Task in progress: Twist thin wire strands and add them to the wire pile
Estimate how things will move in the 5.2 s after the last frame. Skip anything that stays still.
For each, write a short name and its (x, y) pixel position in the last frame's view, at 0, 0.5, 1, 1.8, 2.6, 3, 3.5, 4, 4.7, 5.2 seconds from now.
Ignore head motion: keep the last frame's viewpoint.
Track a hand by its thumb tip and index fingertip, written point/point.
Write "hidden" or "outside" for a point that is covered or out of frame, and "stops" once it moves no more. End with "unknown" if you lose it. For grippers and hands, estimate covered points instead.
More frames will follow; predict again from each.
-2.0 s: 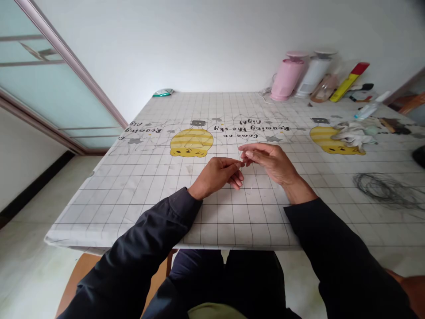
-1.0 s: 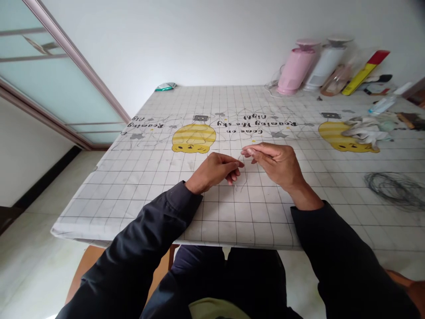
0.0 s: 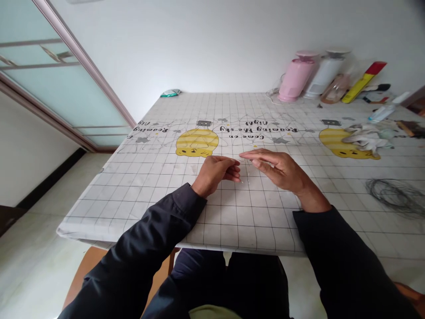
thin wire strand: (241, 163) (246, 157) (250, 152) (248, 149) (251, 153) (246, 160) (246, 159) (247, 159) (252, 156) (253, 159)
left hand: (238, 162)/(240, 167) (239, 152)/(241, 156) (246, 154)/(245, 154) (243, 157)/(242, 144) (247, 169)/(242, 167) (242, 164)/(243, 154) (238, 167)/(243, 162) (241, 164)/(242, 161) (247, 168)/(245, 156) (247, 170)/(239, 177)
right hand: (253, 162)/(241, 159) (250, 155)/(250, 164) (258, 152)/(254, 155) (261, 152)/(258, 155) (262, 152)/(259, 156) (254, 160)/(250, 163) (255, 159)/(253, 161) (255, 159)/(253, 162) (262, 155)/(258, 157) (262, 156)/(258, 158)

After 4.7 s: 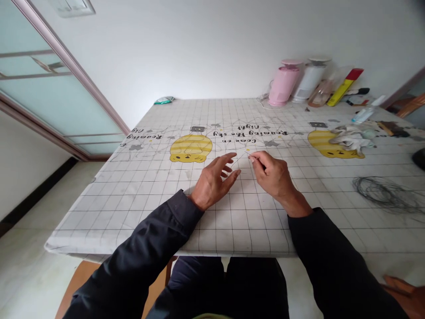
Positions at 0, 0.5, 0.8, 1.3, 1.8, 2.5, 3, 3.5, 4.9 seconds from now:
thin wire strand: (243, 160) (244, 163) (245, 164) (242, 162) (235, 163) (97, 180) (91, 176) hidden hidden
left hand: (239, 172)/(237, 160) (239, 174)/(232, 181) (240, 178)/(236, 177) (235, 169)/(233, 164) (224, 169)/(227, 173) (117, 174)/(121, 175) (105, 172)/(109, 172) (135, 179)/(136, 170) (243, 184)/(241, 186)
right hand: (252, 159)/(250, 161) (253, 159)/(249, 162) (253, 158)/(251, 160) (252, 157)/(250, 160) (241, 165)/(241, 162) (241, 173)/(244, 179) (241, 175)/(245, 179) (239, 175)/(245, 180) outside

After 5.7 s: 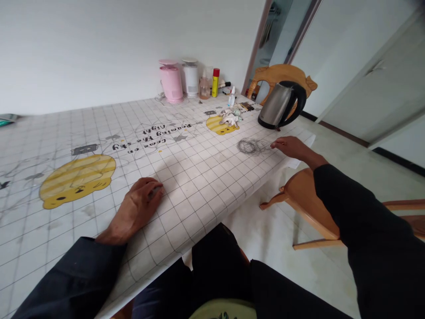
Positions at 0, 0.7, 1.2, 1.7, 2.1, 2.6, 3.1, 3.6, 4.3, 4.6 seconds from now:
thin wire strand: (268, 147) (268, 142) (241, 140) (149, 173) (148, 170) (139, 173) (143, 184) (150, 187) (150, 184) (151, 182)
left hand: (162, 190)/(164, 189) (164, 190)/(165, 189) (163, 186)/(164, 184) (141, 173)/(148, 174) (137, 172)/(143, 182) (119, 167)/(133, 171) (132, 172)/(132, 185) (127, 173)/(119, 189) (134, 176)/(123, 193) (142, 178)/(133, 193)
right hand: (273, 144)/(271, 149) (271, 125)/(269, 136) (239, 116)/(240, 134) (141, 142)/(145, 165) (141, 157)/(148, 159) (138, 161)/(143, 172) (140, 177)/(144, 180) (148, 169)/(146, 176) (147, 163)/(146, 168) (144, 163)/(146, 174)

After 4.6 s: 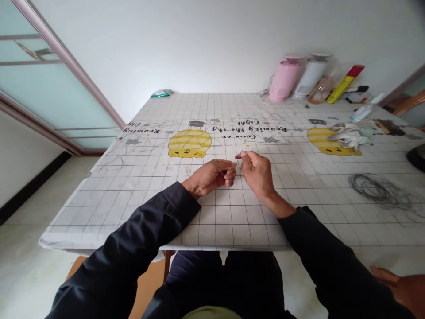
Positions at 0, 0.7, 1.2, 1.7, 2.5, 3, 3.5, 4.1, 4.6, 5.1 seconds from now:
thin wire strand: (237, 170) (237, 168) (233, 169) (231, 170) (230, 167) (233, 166) (234, 162) (229, 155) (239, 153) (235, 161)
left hand: (239, 165)/(227, 174) (238, 163)/(227, 172) (237, 161)/(232, 166) (231, 157)/(225, 164) (229, 158)/(223, 165) (233, 168)/(232, 167) (227, 166)/(233, 162) (211, 135)/(210, 134) (228, 148)/(231, 155) (224, 148)/(229, 148)
right hand: (243, 151)/(237, 161) (241, 149)/(239, 166) (235, 160)/(238, 170) (236, 162)/(229, 157) (233, 164)/(230, 161) (234, 162)/(237, 167) (237, 160)/(237, 166) (245, 153)/(246, 158) (250, 149)/(250, 154) (239, 156)/(238, 160)

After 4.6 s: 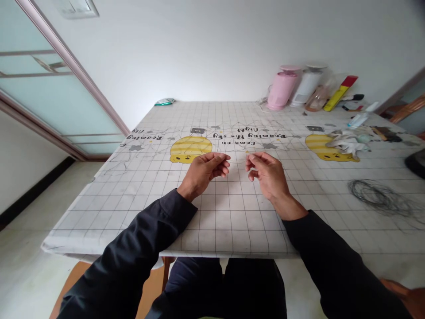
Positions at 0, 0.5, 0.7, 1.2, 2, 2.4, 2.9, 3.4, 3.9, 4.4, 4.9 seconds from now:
thin wire strand: (238, 159) (234, 167) (232, 163) (235, 170) (229, 171) (228, 173) (233, 168) (230, 165) (234, 167) (234, 164) (233, 164)
left hand: (227, 155)/(230, 161) (224, 154)/(229, 155) (222, 156)/(227, 157) (230, 172)/(238, 173) (223, 171)/(229, 177) (218, 172)/(225, 177) (217, 168)/(223, 172) (219, 162)/(225, 163) (225, 169)/(231, 173) (221, 164)/(227, 168) (221, 163)/(226, 166)
right hand: (248, 155)/(248, 160) (238, 162)/(238, 166) (240, 160)/(239, 163) (240, 163)/(234, 164) (237, 172)/(225, 174) (241, 175)/(237, 186) (247, 171)/(244, 178) (235, 168)/(235, 157) (243, 168)/(239, 177) (246, 168)/(240, 166) (245, 165)/(244, 156)

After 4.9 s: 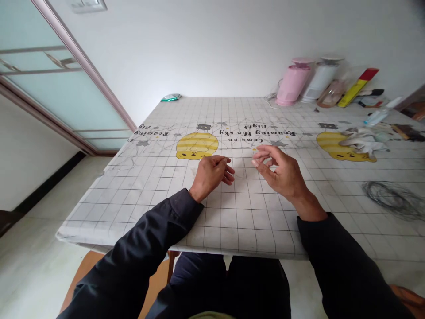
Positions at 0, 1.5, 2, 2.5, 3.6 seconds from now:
left hand: (228, 160)/(233, 164) (238, 165)/(235, 171) (239, 172)/(235, 178) (234, 165)/(240, 166) (239, 166)/(240, 168)
right hand: (254, 163)/(253, 154) (252, 164)/(246, 159) (250, 165)/(243, 163) stops

